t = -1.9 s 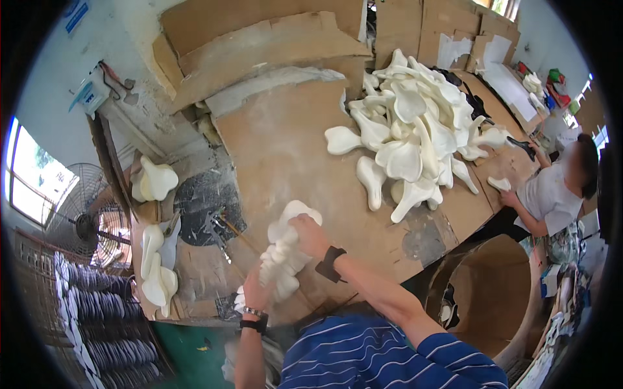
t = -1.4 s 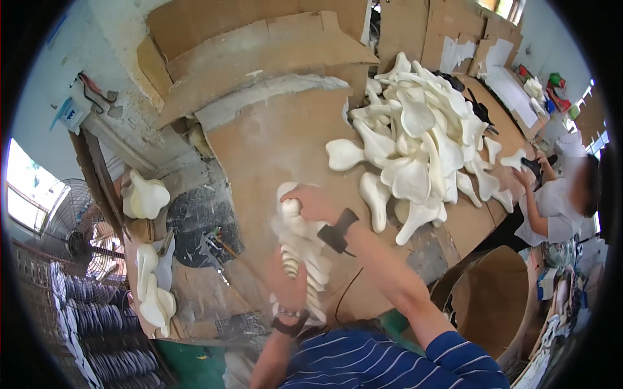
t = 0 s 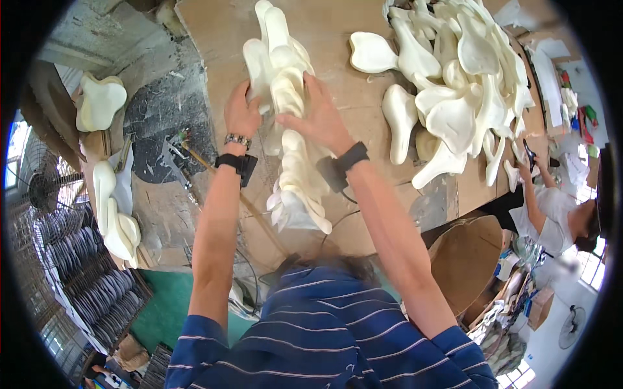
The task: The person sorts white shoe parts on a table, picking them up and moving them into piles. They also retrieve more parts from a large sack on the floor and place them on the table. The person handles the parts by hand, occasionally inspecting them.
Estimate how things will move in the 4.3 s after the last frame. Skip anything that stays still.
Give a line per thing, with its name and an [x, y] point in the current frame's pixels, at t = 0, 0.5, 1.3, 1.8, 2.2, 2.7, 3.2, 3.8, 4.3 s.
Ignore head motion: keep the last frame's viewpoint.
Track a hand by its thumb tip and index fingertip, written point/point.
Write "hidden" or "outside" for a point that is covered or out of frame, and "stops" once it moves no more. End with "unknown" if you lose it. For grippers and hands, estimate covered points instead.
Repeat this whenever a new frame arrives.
metal spray gun: [178, 162] [178, 162] [184, 158] [188, 235] [205, 268] [353, 353] [413, 383] [385, 362] [387, 371]
left hand: [257, 98]/[251, 81] [267, 96]/[261, 76] [202, 185]/[202, 181] [214, 268]/[211, 266] [226, 307]/[223, 305] [317, 348]/[313, 349] [293, 239]/[274, 222] [293, 211]/[274, 192] [295, 215]/[279, 198]
right hand: [282, 117]/[308, 76] [291, 120]/[308, 82] [370, 253]/[375, 254] [364, 292]/[367, 288] [376, 294]/[381, 297] [340, 339]/[358, 313] [408, 371]/[418, 367] [383, 363]/[386, 352] [389, 367]/[392, 361]

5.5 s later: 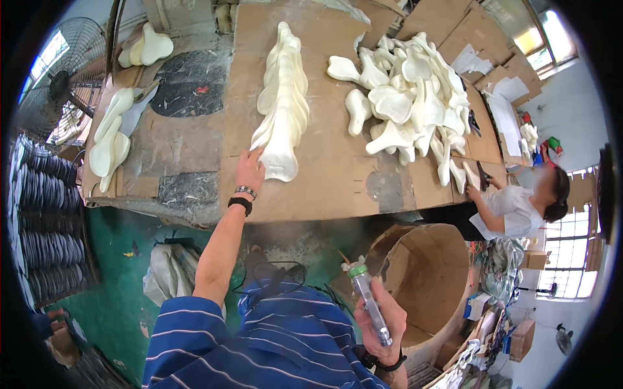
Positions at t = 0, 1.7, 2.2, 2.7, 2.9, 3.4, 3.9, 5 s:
metal spray gun: [368, 300] [365, 298] [360, 297] [359, 288] [364, 287] [346, 279] [351, 265] [362, 264]
white saddle-shaped foam part: [279, 154] [352, 170] stops
white saddle-shaped foam part: hidden [273, 140] [265, 146] [236, 171] [272, 149] [324, 143] hidden hidden
left hand: [259, 164]/[262, 149] [253, 153]/[254, 138] [244, 161]/[243, 147] [218, 186]/[217, 173] [251, 159]/[252, 144] [308, 158]/[306, 138] [271, 117]/[268, 99] [261, 143]/[259, 131]
right hand: [354, 313]/[373, 281] [348, 311]/[370, 279] [346, 304]/[365, 276] [346, 294]/[364, 267] [345, 296]/[367, 267] [338, 290]/[358, 263] [346, 279]/[357, 246] [347, 275]/[364, 239]

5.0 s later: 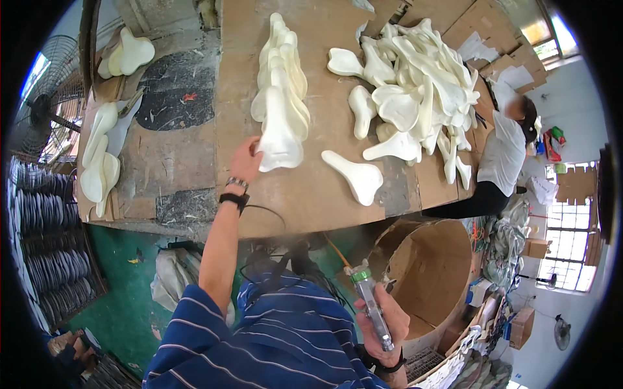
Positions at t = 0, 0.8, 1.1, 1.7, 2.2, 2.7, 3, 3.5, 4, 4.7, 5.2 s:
metal spray gun: [372, 306] [369, 297] [377, 286] [385, 282] [375, 280] [359, 281] [377, 278] [358, 293] [383, 271] [357, 262] [349, 241]
white saddle-shaped foam part: [279, 138] [298, 132] [292, 142] [330, 134] [376, 152] stops
white saddle-shaped foam part: hidden hidden hidden hidden [286, 103] [271, 114] [271, 115] [272, 113] [230, 146] [388, 59] [393, 34]
left hand: [259, 154]/[255, 141] [274, 139]/[276, 126] [275, 156]/[275, 141] [312, 151]/[308, 133] [266, 117]/[262, 103] [254, 126]/[251, 112] [254, 128]/[251, 113] [254, 128]/[251, 113] [216, 170]/[210, 156] [342, 95]/[344, 76] [262, 101]/[262, 87]
right hand: [357, 313]/[375, 284] [353, 305]/[375, 278] [367, 297]/[385, 269] [378, 290]/[392, 265] [368, 292]/[379, 263] [355, 296]/[363, 262] [365, 286]/[379, 257] [348, 304]/[360, 274] [371, 279]/[386, 250] [346, 275]/[365, 241] [339, 255]/[357, 220]

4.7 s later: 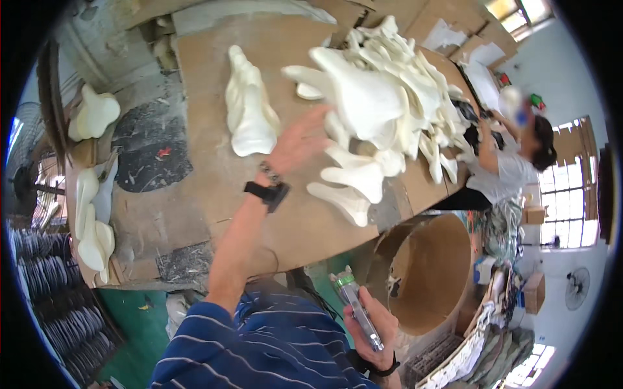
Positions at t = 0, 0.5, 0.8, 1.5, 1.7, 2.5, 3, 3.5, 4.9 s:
metal spray gun: [356, 308] [346, 295] [355, 292] [366, 286] [357, 282] [359, 269] [366, 258] [355, 258] [348, 262]
white saddle-shaped foam part: [362, 95] [374, 75] stops
white saddle-shaped foam part: hidden [255, 125] [252, 126] [268, 123] [286, 120] hidden hidden hidden hidden
white saddle-shaped foam part: hidden hidden hidden hidden hidden [251, 108] [227, 127] [292, 84] hidden
left hand: [318, 139]/[317, 114] [238, 142]/[235, 128] [233, 147]/[228, 134] [250, 135]/[248, 123] [270, 137]/[266, 119] [234, 124]/[223, 108] [213, 149]/[207, 136] [283, 105]/[274, 89] [234, 102]/[226, 86]
right hand: [349, 319]/[361, 290] [339, 307]/[350, 276] [340, 303]/[357, 271] [350, 296]/[368, 265] [346, 294]/[361, 262] [349, 281]/[359, 246] [351, 264]/[363, 235] [343, 271]/[354, 236] [339, 276]/[352, 236]

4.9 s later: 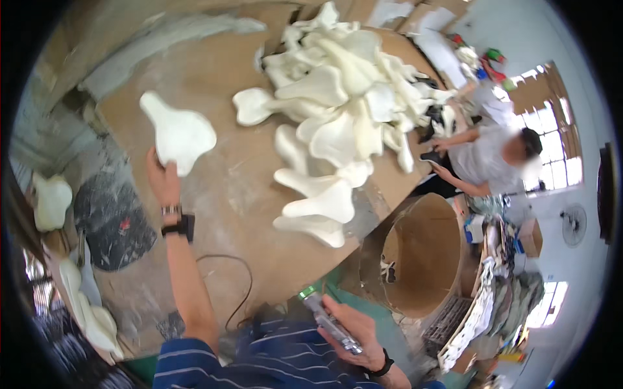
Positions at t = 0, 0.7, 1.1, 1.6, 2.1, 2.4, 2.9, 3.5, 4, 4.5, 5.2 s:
metal spray gun: [329, 321] [341, 340] [304, 296] [289, 277] [283, 263] [240, 287] hidden hidden hidden hidden hidden
large woven sack: [225, 362] [225, 362] [225, 362] [225, 362] [225, 362] [225, 362] [225, 362] [225, 362] [225, 362] [226, 363] [208, 365]
left hand: [170, 160]/[157, 144] [291, 253]/[293, 225] [231, 344]/[217, 334] [314, 375]/[312, 376] [258, 375]/[254, 373] [252, 383]/[249, 381] [301, 388]/[299, 386] [279, 384]/[280, 382] [251, 370]/[249, 368] [240, 356]/[241, 355] [236, 371]/[235, 371]
right hand: [324, 332]/[326, 298] [334, 348]/[340, 325] [307, 306]/[299, 289] [293, 283]/[285, 273] [294, 269]/[293, 268] [251, 296]/[238, 284] [153, 234]/[151, 213] [162, 348]/[159, 341] [227, 374]/[227, 370] [232, 354]/[232, 354] [191, 373]/[191, 375]

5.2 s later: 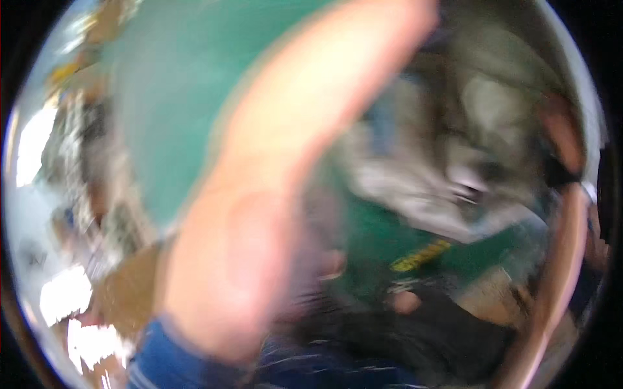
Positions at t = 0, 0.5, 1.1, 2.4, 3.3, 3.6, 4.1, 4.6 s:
large woven sack: [467, 126] [449, 122] [454, 132] [454, 126] [446, 127] [443, 124] [438, 123] [437, 122]
short stack of white foam parts: hidden hidden [488, 144] [480, 137] [472, 136] [465, 124] [460, 117] [468, 107]
left hand: [389, 93]/[392, 88] [425, 151]/[429, 148] [448, 194]/[453, 192] [460, 222]/[471, 217] [446, 220]/[457, 214] [453, 211]/[465, 205] [435, 209]/[440, 207] [442, 211]/[446, 207]
right hand: [524, 123]/[524, 111] [466, 174]/[470, 173] [511, 178]/[513, 177] [478, 146]/[512, 129] [482, 161]/[499, 159] [465, 144]/[489, 146] [458, 149]/[481, 147] [470, 130]/[478, 144]

